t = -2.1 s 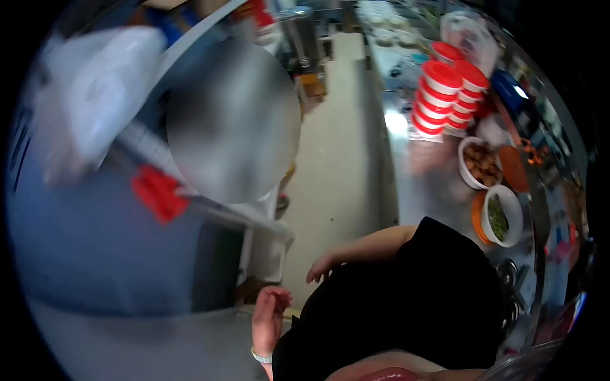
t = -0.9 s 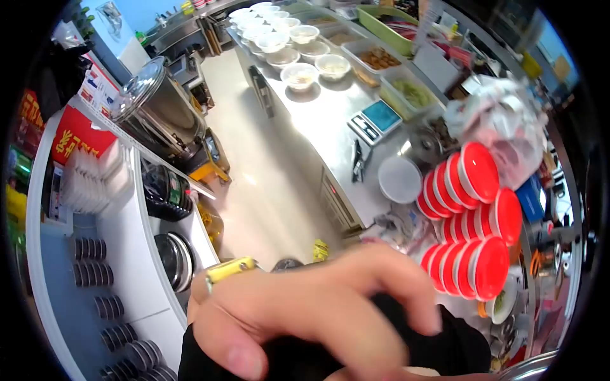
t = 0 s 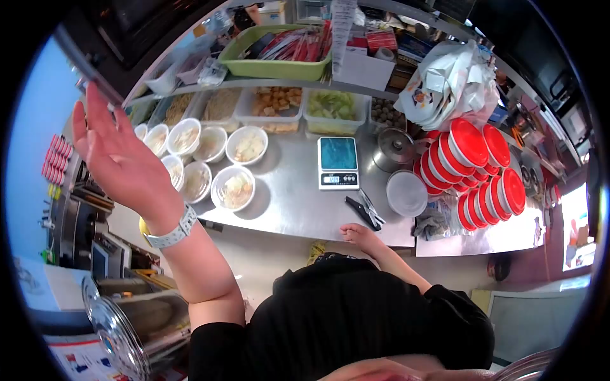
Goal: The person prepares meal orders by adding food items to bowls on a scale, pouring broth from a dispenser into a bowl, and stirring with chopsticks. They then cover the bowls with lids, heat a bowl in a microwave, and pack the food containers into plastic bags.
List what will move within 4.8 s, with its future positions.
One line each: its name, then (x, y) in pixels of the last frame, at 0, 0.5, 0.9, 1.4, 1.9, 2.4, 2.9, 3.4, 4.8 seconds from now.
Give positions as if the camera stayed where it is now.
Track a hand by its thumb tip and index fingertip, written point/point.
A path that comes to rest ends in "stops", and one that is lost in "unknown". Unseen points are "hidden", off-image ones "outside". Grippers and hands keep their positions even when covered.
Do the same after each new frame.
white plastic bowl of noodles and vegetables: (234, 188) (234, 188) (234, 188) (233, 191) (269, 192) (248, 196) (277, 162) (329, 151) (329, 151)
clear plastic bowl lid: (233, 187) (233, 187) (233, 187) (233, 190) (270, 188) (287, 168) (285, 163) stops
digital kitchen scale with blue top: (337, 163) (337, 163) (337, 163) (337, 163) (337, 163) (337, 163) (334, 161) (322, 175) (322, 175)
round steel pot lid: (396, 148) (396, 148) (396, 148) (396, 148) (396, 148) (396, 148) (396, 148) (396, 148) (332, 215)
left hand: (84, 134)/(75, 104) (325, 138)/(316, 124) (216, 187)/(216, 191) (212, 203)/(215, 199) (243, 192)/(246, 192) (229, 207)/(230, 207) (253, 175)/(256, 173) (307, 163)/(308, 165) (315, 193)/(311, 184)
right hand: (347, 234)/(341, 230) (325, 205)/(325, 206) (326, 201)/(325, 210) (247, 188)/(252, 179) (286, 185)/(293, 179) (299, 171)/(298, 165) (347, 162)/(355, 157) (357, 186)/(357, 185) (361, 210)/(338, 206)

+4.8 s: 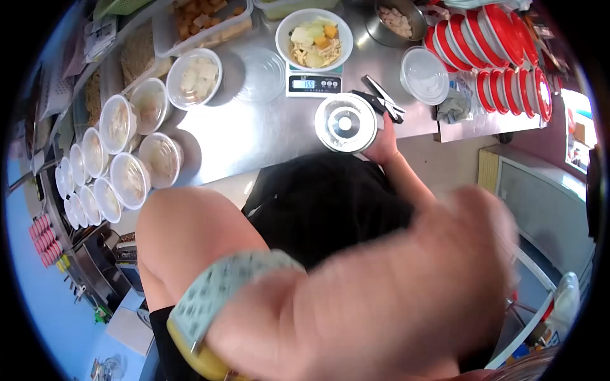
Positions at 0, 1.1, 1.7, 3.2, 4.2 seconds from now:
round steel pot lid: (345, 123) (244, 135) stops
small pink meat pieces: hidden hidden (391, 16) (393, 17) (294, 51)
left hand: (406, 230)/(398, 219) (223, 158)/(224, 155) (228, 154)/(231, 148) (225, 160)/(226, 154) (219, 165)/(220, 160)
right hand: (384, 112)/(352, 112) (346, 101)/(338, 90) (382, 16)/(382, 9) (389, 11)/(389, 11) outside

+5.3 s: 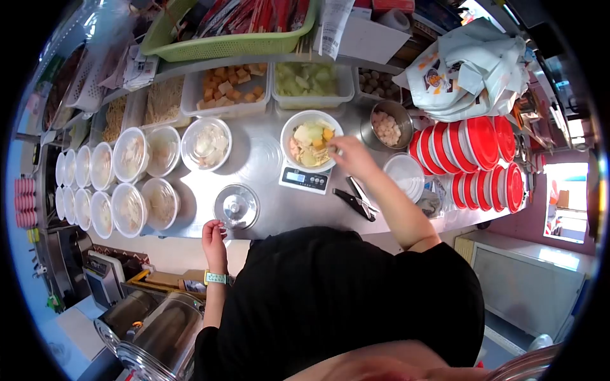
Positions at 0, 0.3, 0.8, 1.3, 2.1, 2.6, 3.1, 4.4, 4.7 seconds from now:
long paper order receipt: (334, 26) (334, 26) (340, 6) (335, 10) (330, 12) stops
left hand: (215, 227)/(218, 222) (213, 224)/(216, 220) (210, 223)/(213, 219) (207, 225)/(210, 221) (204, 229)/(206, 225) (194, 247)/(196, 243) stops
right hand: (335, 152)/(332, 143) (355, 130)/(351, 126) (324, 75)/(326, 53) (336, 71)/(336, 52) (318, 89)/(317, 78) (227, 93)/(222, 87) (220, 98)/(221, 94) (219, 97)/(220, 90) (216, 96)/(217, 89)

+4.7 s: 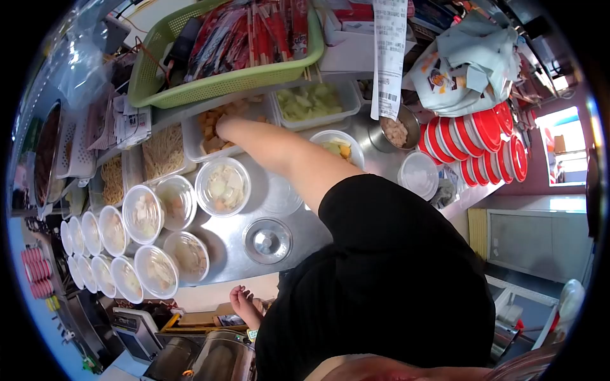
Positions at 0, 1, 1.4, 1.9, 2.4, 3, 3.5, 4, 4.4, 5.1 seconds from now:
white plastic bowl of noodles and vegetables: (338, 151) (338, 151) (338, 151) (338, 151) (338, 151) (338, 151) (334, 164) stops
pale square tofu slice: hidden (308, 125) (329, 167) (330, 174) stops
left hand: (239, 291)/(239, 287) (238, 279)/(239, 274) (247, 279)/(247, 274) (256, 276)/(258, 271) (265, 268)/(266, 264) (263, 257)/(245, 252) (267, 259)/(260, 252) (260, 262)/(253, 254) (286, 265)/(261, 243) (268, 258)/(263, 248)
right hand: (218, 133)/(216, 125) (318, 125)/(316, 120) (340, 171)/(338, 166) (352, 173)/(348, 165) (369, 142)/(364, 136) (361, 169)/(361, 166) (356, 173)/(350, 171) (354, 218)/(353, 206) (352, 222)/(349, 201) (352, 220)/(349, 198)

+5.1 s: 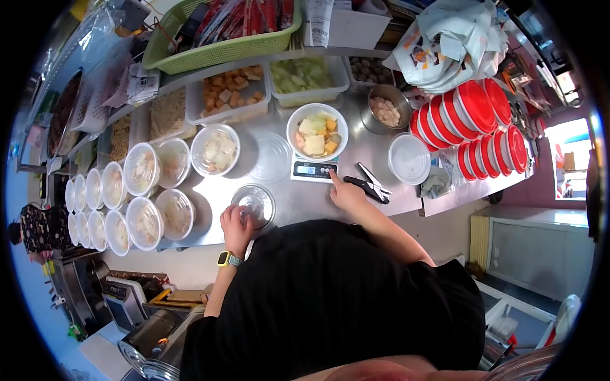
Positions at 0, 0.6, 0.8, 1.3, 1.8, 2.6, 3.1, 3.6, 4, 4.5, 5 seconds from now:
handful of sliced brown meat: hidden hidden hidden hidden hidden hidden hidden hidden hidden (57, 129) (49, 113)
left hand: (247, 218)/(243, 208) (246, 223)/(246, 218) (244, 224)/(246, 220) (246, 227)/(248, 223) (246, 227)/(247, 224) (244, 245)/(245, 242) (210, 274)/(209, 270) (156, 278)/(159, 279) (159, 289)/(161, 292) (169, 290)/(171, 290) (172, 291)/(173, 290)
right hand: (333, 192)/(333, 171) (333, 193)/(333, 172) (332, 190)/(332, 171) (335, 189)/(332, 171) (335, 188)/(332, 171) (329, 194)/(330, 171) (259, 219)/(252, 213) (58, 166)/(52, 156) (51, 152)/(43, 130) (54, 142)/(51, 130) (45, 127)/(45, 119)

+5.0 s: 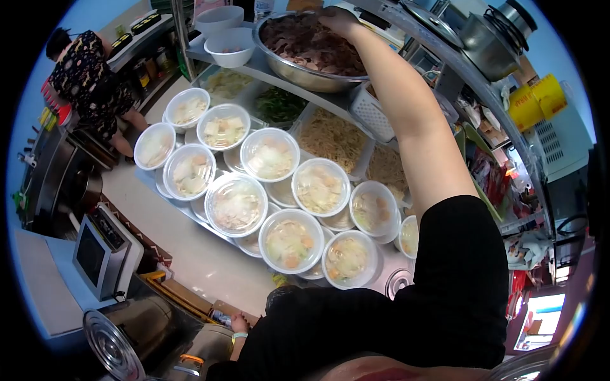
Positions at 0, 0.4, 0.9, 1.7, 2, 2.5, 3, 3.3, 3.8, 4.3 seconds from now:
handful of sliced brown meat: (322, 18) (344, 22) (478, 193) (464, 263) stops
left hand: (239, 311)/(240, 310) (242, 308)/(243, 309) (251, 303)/(253, 304) (313, 307)/(311, 308) (317, 305)/(314, 306) (314, 309)/(312, 307) (316, 310)/(315, 306) (322, 312)/(320, 309) (311, 312)/(309, 308) (317, 312)/(316, 312)
right hand: (317, 23)/(318, 16) (344, 25)/(343, 21) (478, 179)/(476, 159) (466, 269)/(469, 259) (460, 263)/(461, 256) (468, 266)/(468, 263) (468, 276)/(468, 272) (459, 277)/(459, 274) (470, 271)/(471, 268) (460, 269)/(460, 264)

